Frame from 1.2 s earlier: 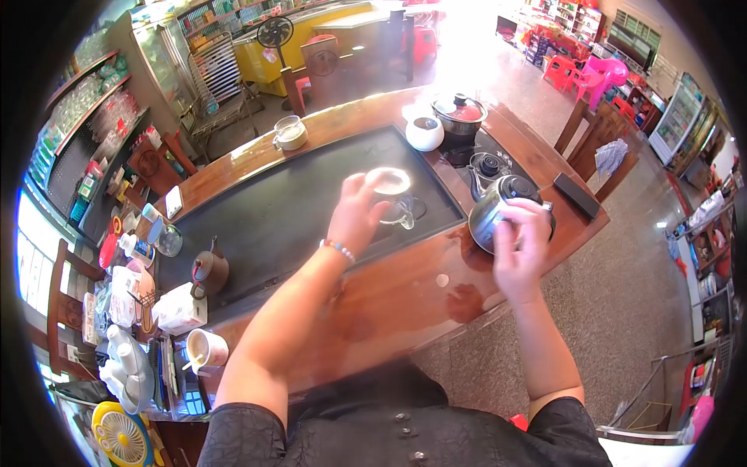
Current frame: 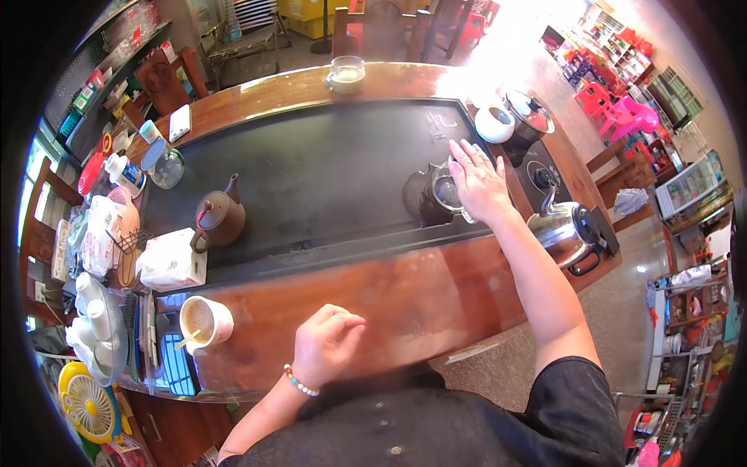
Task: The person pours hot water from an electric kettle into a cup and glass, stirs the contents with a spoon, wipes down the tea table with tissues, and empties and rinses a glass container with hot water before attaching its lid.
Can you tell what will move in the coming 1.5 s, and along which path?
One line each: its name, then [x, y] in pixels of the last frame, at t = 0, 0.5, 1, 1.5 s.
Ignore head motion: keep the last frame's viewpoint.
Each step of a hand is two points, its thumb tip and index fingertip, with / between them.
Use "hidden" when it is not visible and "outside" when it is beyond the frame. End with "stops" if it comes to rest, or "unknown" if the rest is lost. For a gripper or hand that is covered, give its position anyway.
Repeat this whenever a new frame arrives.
round metal-rimmed lid: hidden [469, 169] [463, 165] [451, 166]
left hand: [359, 328]/[359, 324] [359, 332]/[359, 328] [374, 321]/[373, 315] [454, 210]/[445, 216]
right hand: [451, 166]/[455, 144] [476, 137]/[467, 129] [452, 177]/[461, 145] [440, 187]/[453, 161]

